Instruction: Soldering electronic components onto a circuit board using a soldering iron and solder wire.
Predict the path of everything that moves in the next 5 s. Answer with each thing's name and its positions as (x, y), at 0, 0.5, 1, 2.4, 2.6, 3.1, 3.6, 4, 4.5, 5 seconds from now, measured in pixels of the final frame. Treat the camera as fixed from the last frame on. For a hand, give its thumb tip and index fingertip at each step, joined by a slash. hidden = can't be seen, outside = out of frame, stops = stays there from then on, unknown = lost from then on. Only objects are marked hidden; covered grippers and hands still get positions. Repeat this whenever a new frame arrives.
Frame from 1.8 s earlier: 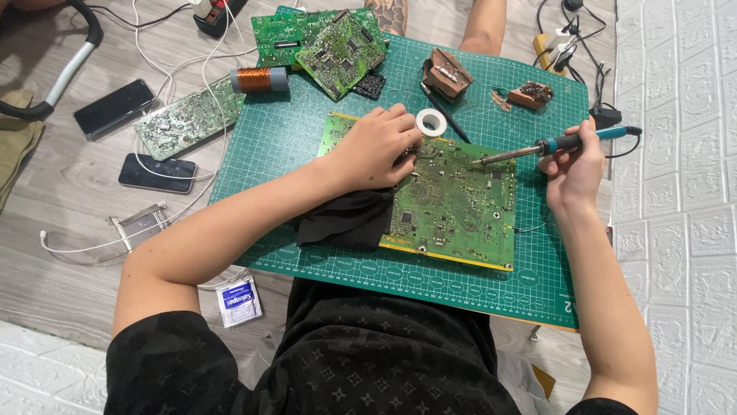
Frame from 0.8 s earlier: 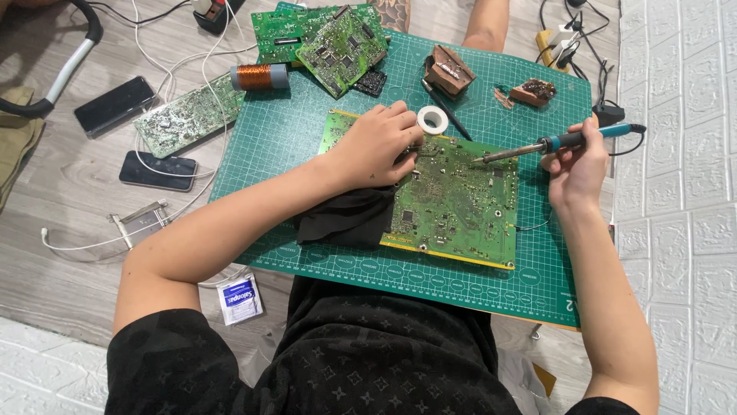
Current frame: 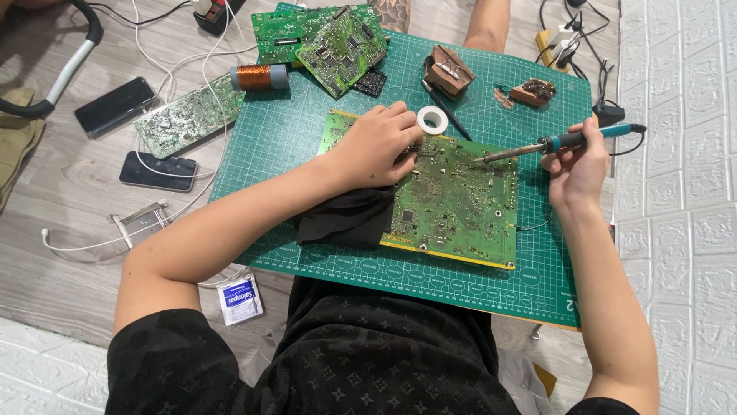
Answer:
right hand: (596, 120)/(577, 130) (596, 120)/(578, 131) (597, 120)/(577, 130) (584, 119)/(563, 132) stops

